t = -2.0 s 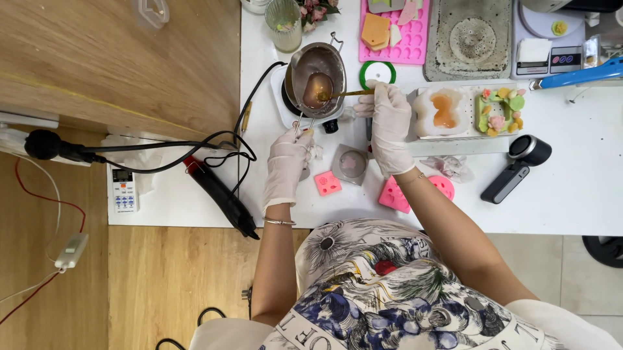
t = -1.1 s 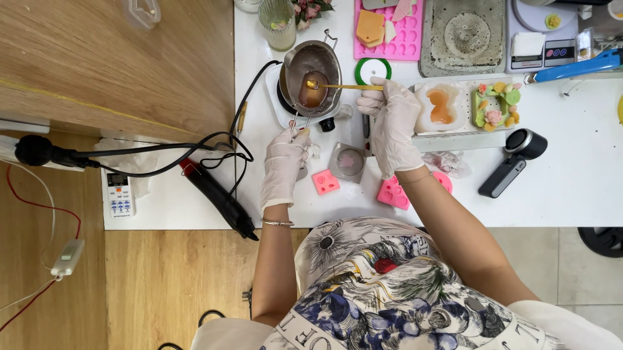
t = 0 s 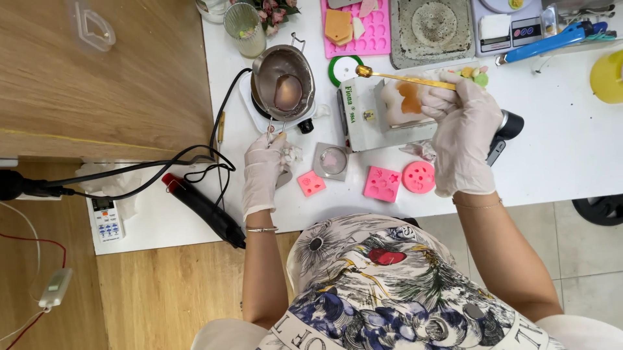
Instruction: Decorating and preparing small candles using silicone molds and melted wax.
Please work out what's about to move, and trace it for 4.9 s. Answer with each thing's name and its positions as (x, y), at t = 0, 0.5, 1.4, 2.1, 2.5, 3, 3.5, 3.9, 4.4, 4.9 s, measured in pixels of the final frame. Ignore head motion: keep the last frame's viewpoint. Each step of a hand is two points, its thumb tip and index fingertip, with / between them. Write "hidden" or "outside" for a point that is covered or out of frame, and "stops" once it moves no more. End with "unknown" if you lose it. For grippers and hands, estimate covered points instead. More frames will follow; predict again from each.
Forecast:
long gold spoon: (406, 79) (448, 97) (327, 90) (317, 93) (318, 86) (405, 83) (447, 104) (451, 107) (350, 86) (316, 90)
right hand: (467, 81)/(449, 77) (506, 103)/(488, 96) (365, 78)/(351, 77) (355, 81)/(343, 85) (367, 77)/(351, 78) (467, 85)/(447, 77) (505, 111)/(490, 105) (493, 123)/(484, 115) (384, 84)/(379, 78) (339, 78)/(330, 78)

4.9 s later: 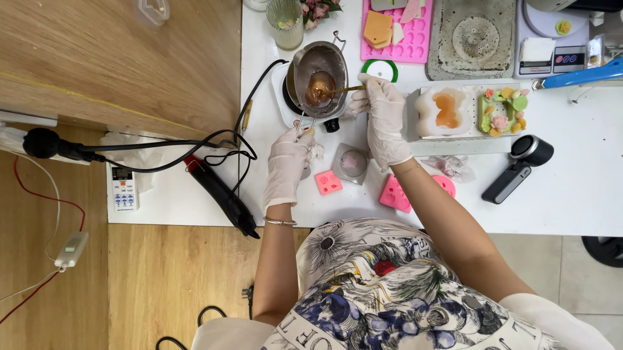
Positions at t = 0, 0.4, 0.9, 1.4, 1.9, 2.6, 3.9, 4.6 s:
long gold spoon: (347, 89) (350, 92) (351, 89) (406, 83) (491, 115) (483, 110) (349, 93) (441, 89)
right hand: (371, 80)/(362, 79) (375, 81)/(359, 85) (387, 80)/(365, 82) (454, 79)/(427, 78) (542, 117)/(513, 112) (509, 120)/(492, 109) (381, 84)/(362, 86) (495, 91)/(468, 87)

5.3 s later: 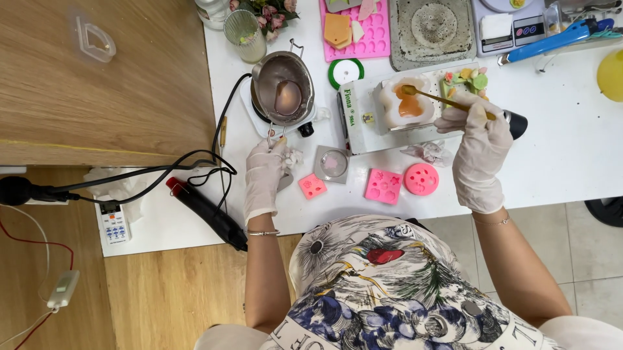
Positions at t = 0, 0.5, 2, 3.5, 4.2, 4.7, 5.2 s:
long gold spoon: (448, 102) (364, 90) (377, 78) (364, 100) (318, 102) (319, 93) (354, 81)
right hand: (481, 105)/(462, 98) (395, 87)/(378, 80) (427, 73)/(402, 72) (395, 98)/(377, 93) (344, 88)/(330, 93) (348, 82)/(331, 85) (393, 73)/(371, 75)

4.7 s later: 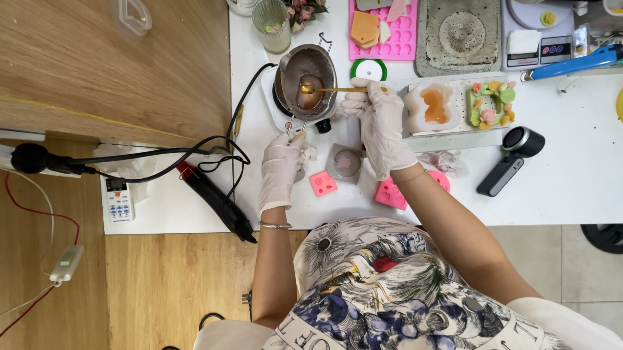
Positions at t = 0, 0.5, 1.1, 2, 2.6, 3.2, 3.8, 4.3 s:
long gold spoon: (343, 89) (382, 80) (476, 110) (417, 107) (343, 99) (345, 92) (419, 90) (482, 116)
left hand: (305, 135)/(306, 148) (303, 135)/(304, 145) (301, 134)/(303, 146) (302, 135)/(304, 150) (305, 137)/(306, 147) (298, 145)/(306, 145) (301, 138)/(305, 146) (302, 136)/(304, 148)
right hand: (374, 81)/(356, 82) (423, 75)/(400, 75) (518, 113)/(496, 107) (452, 116)/(435, 106) (365, 91)/(352, 93) (379, 84)/(360, 85) (468, 90)/(443, 86) (527, 119)/(504, 112)

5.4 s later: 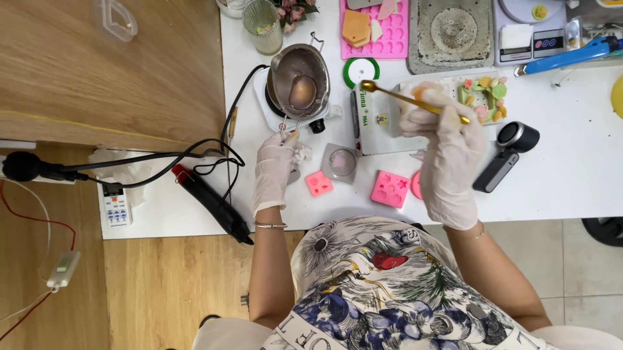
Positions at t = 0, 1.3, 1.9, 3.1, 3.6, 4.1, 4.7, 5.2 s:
long gold spoon: (414, 102) (343, 89) (444, 88) (460, 114) (340, 99) (335, 103) (344, 96) (359, 89)
right hand: (454, 107)/(433, 96) (379, 83)/(359, 83) (497, 91)/(472, 86) (481, 137)/(478, 119) (364, 97)/(350, 95) (364, 94)/(348, 97) (375, 91)/(358, 92) (396, 85)/(374, 83)

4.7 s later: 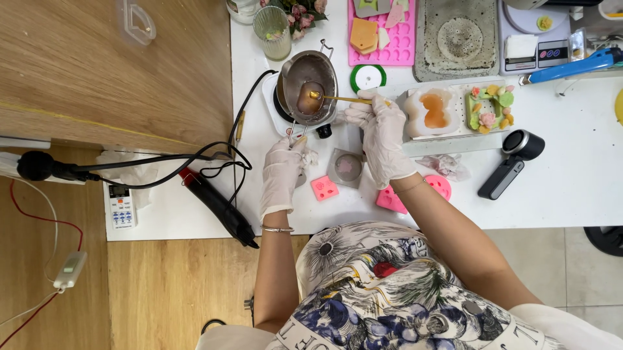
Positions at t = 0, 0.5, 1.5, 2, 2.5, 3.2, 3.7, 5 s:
long gold spoon: (349, 99) (364, 92) (474, 120) (470, 123) (352, 105) (340, 107) (355, 103) (485, 123)
right hand: (379, 95)/(362, 95) (400, 88)/(379, 86) (508, 132)/(491, 121) (488, 149)/(482, 132) (377, 106)/(363, 101) (372, 103)/(355, 103) (389, 101)/(370, 98) (525, 133)/(504, 122)

